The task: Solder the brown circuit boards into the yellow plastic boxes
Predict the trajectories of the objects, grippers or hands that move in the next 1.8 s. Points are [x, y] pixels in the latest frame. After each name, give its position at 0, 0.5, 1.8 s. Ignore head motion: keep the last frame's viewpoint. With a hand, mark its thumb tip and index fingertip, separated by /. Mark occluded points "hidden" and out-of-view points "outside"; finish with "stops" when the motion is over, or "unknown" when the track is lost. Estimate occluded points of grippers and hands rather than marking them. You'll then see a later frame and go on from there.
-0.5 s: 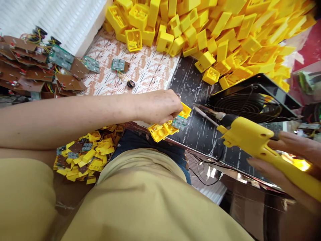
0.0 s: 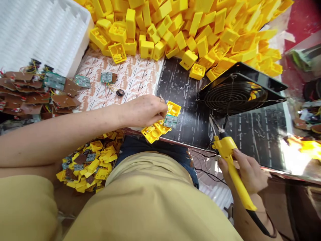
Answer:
yellow soldering gun: [228, 153] [238, 142] [183, 92]
circuit board with green-grey module: [171, 121] [171, 120] [168, 103]
left hand: [160, 114]/[159, 119] [159, 109]/[161, 109] [161, 104]/[160, 107]
right hand: [221, 158]/[232, 152] [209, 152]/[225, 142] [178, 110]/[172, 100]

